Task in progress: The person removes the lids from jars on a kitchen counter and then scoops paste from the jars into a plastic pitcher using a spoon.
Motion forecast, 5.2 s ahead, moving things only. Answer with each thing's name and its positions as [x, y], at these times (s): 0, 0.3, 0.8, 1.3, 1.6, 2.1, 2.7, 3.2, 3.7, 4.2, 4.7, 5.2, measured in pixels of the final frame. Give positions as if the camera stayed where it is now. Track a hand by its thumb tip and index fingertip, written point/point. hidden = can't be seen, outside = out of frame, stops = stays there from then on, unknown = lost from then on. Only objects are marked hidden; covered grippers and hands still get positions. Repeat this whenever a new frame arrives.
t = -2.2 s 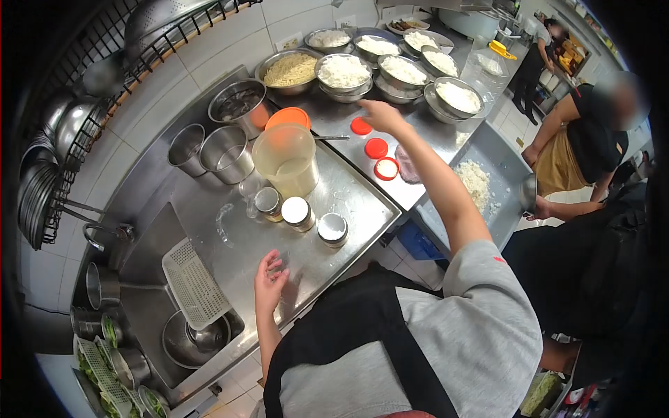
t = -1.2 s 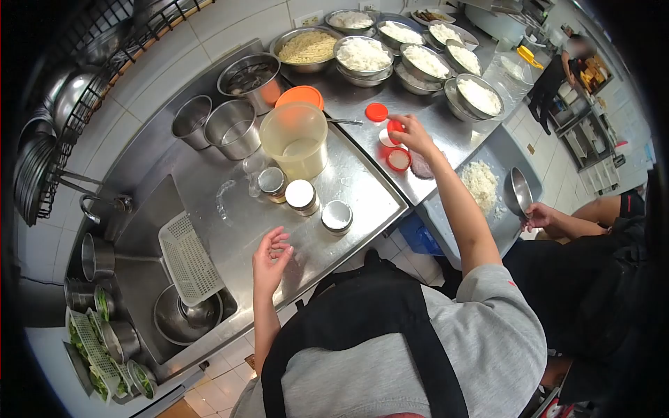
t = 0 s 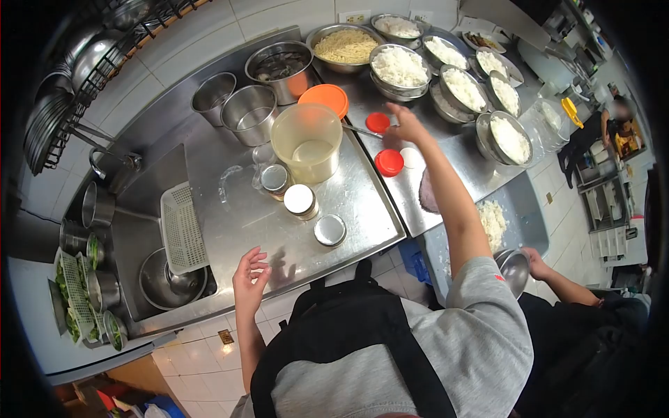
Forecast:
glass jar of brown paste: [330, 231] [330, 231] [330, 231] [330, 231] [330, 231] [330, 231] [330, 231] [307, 242] [183, 255] [194, 256] [208, 256] [224, 256]
metal spoon: [361, 130] [361, 130] [361, 130] [361, 130] [361, 130] [363, 130] [365, 130] [371, 206] [217, 228] [213, 244] [240, 229] [241, 235]
white round lid liner: [411, 158] [409, 160] [379, 158] [349, 157] stops
pink cloth: [430, 192] [430, 192] [430, 192] [414, 196] [390, 206] [401, 206] [411, 207] stops
round foil seal: [330, 230] [330, 230] [330, 230] [330, 230] [330, 230] [330, 230] [330, 230] [305, 239] [177, 255] [188, 257] [201, 257] [219, 256]
left hand: [271, 267]/[260, 246] [243, 266]/[234, 245] [220, 258]/[217, 234] [233, 266]/[232, 243] [272, 246]/[273, 221] [252, 262]/[248, 239] [299, 261]/[296, 228] [310, 259]/[296, 224] [194, 261]/[169, 246] [203, 272]/[183, 243] [212, 275]/[201, 242] [224, 283]/[229, 243]
right hand: [394, 128]/[387, 104] [415, 167]/[411, 158] [360, 135]/[363, 132] [413, 199]/[415, 187] [389, 200]/[390, 188] [356, 128]/[356, 122] [364, 132]/[362, 127] [358, 221]/[362, 210] [223, 233]/[220, 226] [198, 247]/[176, 237] [210, 247]/[198, 235] [231, 240]/[207, 221]

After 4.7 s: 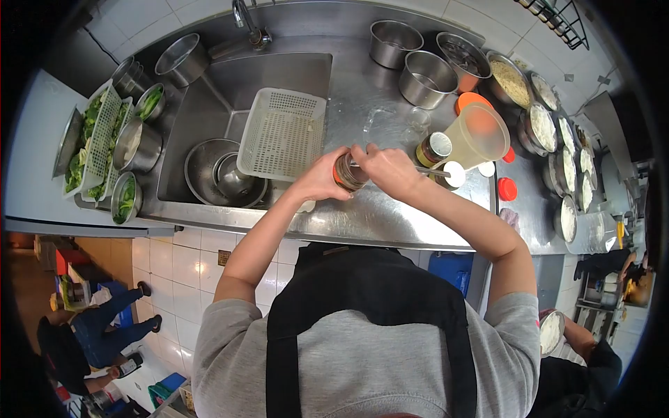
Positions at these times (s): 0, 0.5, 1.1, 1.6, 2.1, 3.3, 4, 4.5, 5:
glass jar of brown paste: [350, 172] [372, 182] [408, 197] [412, 198] [426, 199] [419, 199] [418, 208] [413, 210] [413, 201]
metal spoon: [420, 169] [424, 176] [467, 176] [487, 177] [482, 188] stops
round foil seal: [352, 169] [377, 179] [416, 198] [421, 199] [435, 200] [432, 198] [445, 207] [432, 202] [466, 209]
left hand: [351, 194]/[352, 155] [364, 209]/[384, 174] [410, 223]/[419, 188] [414, 222]/[424, 190] [422, 211]/[438, 180] [419, 214]/[432, 183] [420, 225]/[428, 194] [415, 228]/[427, 191] [422, 218]/[421, 186]
right hand: [370, 165]/[364, 146] [410, 173]/[401, 141] [487, 183]/[501, 174] [491, 181]/[504, 175] [465, 196]/[469, 194] [434, 193]/[440, 191] [449, 203]/[453, 204] [435, 194]/[439, 194] [472, 207]/[473, 208]

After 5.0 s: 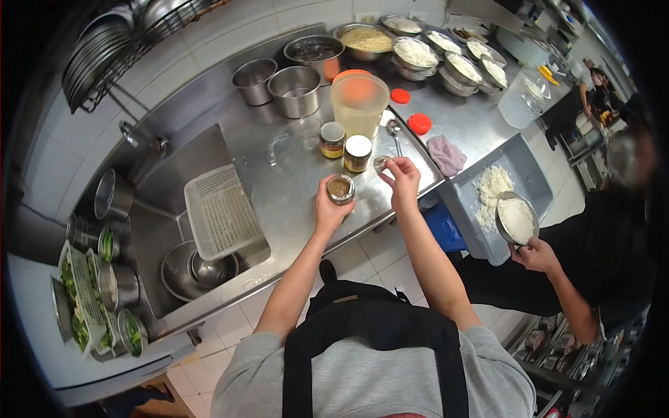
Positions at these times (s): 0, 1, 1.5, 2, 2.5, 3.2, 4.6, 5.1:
glass jar of brown paste: [340, 190] [340, 192] [340, 192] [339, 192] [311, 158] stops
glass jar of brown paste: [358, 154] [358, 154] [358, 154] [358, 153] [358, 176] [360, 171] stops
metal spoon: [396, 138] [396, 138] [396, 138] [396, 138] [396, 138] [400, 152] [378, 133] [378, 133]
white round lid liner: [359, 146] [359, 146] [359, 146] [358, 147] [358, 171] [360, 167] [354, 162] [403, 118]
round foil seal: [382, 164] [294, 141] stops
left hand: [356, 198]/[336, 175] [259, 220]/[246, 204] [273, 201]/[264, 184] [338, 207]/[336, 174] [313, 179]/[290, 159] [372, 182]/[354, 153] stops
right hand: [387, 158]/[389, 159] [296, 131]/[293, 132] [311, 109]/[312, 106] [357, 160]/[365, 129] [375, 153]/[383, 138] [403, 151]/[401, 153] [362, 172]/[360, 162] [404, 114]/[404, 115]

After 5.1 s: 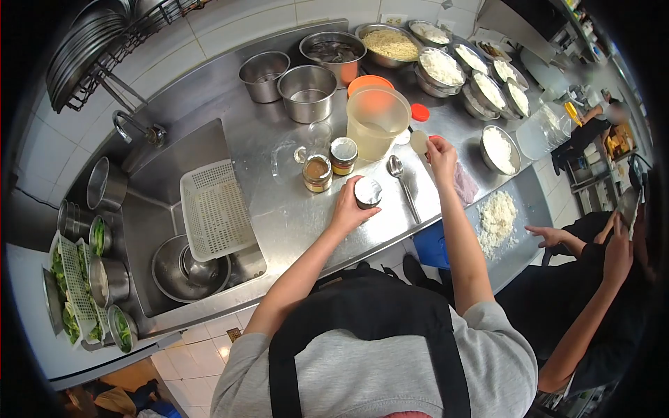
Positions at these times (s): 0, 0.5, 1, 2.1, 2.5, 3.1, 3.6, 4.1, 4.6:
metal spoon: [402, 185] [399, 175] [412, 168] [396, 193] [411, 175] [423, 186] [413, 185] [394, 172] [390, 208]
left hand: [379, 206]/[361, 173] [378, 206]/[362, 173] [359, 197]/[352, 158] [373, 205]/[354, 172] [379, 202]/[366, 170] [381, 205]/[373, 169] [376, 205]/[372, 172] [369, 213]/[358, 181] [372, 209]/[350, 176]
right hand: [423, 138]/[423, 139] [397, 184]/[407, 183] [406, 174]/[403, 165] [386, 187]/[375, 161] [381, 184]/[372, 168] [365, 188]/[368, 183] [372, 188]/[370, 167] [392, 173]/[395, 153] [365, 182]/[374, 176]

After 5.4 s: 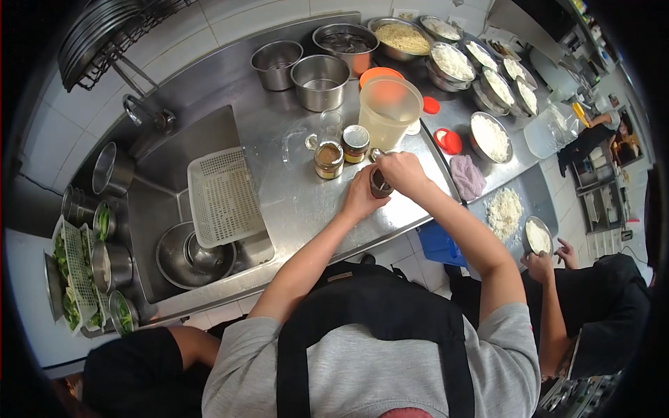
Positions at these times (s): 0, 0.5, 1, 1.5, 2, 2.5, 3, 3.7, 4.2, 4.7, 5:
glass jar of brown paste: [380, 183] [377, 183] [369, 175] [361, 192] [342, 200] [345, 202] [357, 189] [365, 185] stops
round foil seal: [380, 175] [377, 174] [351, 142] [327, 114] [332, 117] stops
left hand: [390, 194]/[375, 162] [379, 196]/[372, 163] [380, 188]/[361, 160] [372, 209]/[354, 180] [351, 214]/[337, 186] [356, 217]/[342, 184] [367, 204]/[352, 171] [374, 199]/[359, 166] stops
right hand: [385, 166]/[386, 164] [378, 166]/[376, 165] [362, 155]/[362, 153] [319, 98]/[319, 97] [332, 186]/[334, 182] [335, 98]/[331, 96] [343, 162]/[343, 158] [346, 93]/[344, 93] [340, 123]/[335, 123] [361, 149]/[361, 143] [342, 96]/[342, 94]

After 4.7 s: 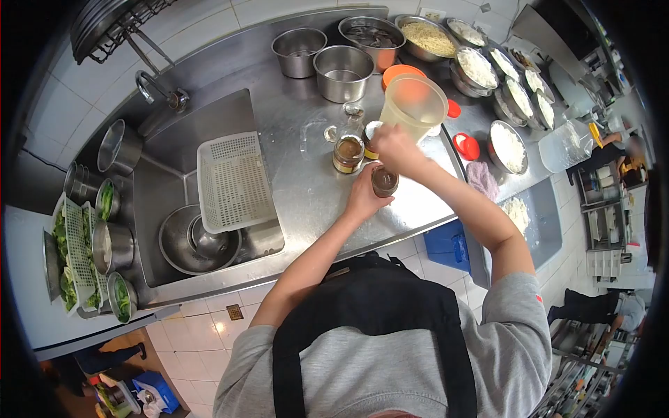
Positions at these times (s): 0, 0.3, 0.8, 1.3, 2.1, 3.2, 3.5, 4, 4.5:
glass jar of brown paste: [385, 181] [384, 180] [378, 177] [375, 167] stops
glass jar of brown paste: [373, 136] [373, 136] [373, 136] [373, 136] [381, 137] [421, 191] [425, 181] [422, 175] [418, 175]
metal spoon: [427, 192] [427, 192] [427, 192] [474, 170] [508, 225] [497, 182] [531, 192] [523, 204] [513, 171]
left hand: [393, 196]/[378, 163] [394, 195]/[379, 160] [381, 191]/[366, 164] [327, 149]/[320, 136] [392, 146]/[379, 118] [423, 201]/[419, 172] [434, 197]/[415, 160] [435, 189]/[419, 155] [431, 186]/[420, 156]
right hand: [383, 147]/[384, 141] [368, 90]/[368, 88] [458, 99]/[454, 97] [425, 170]/[429, 164] [444, 194]/[448, 189] [442, 175]/[443, 171] [457, 172]/[455, 164] [439, 177]/[432, 158] [428, 168]/[427, 158]

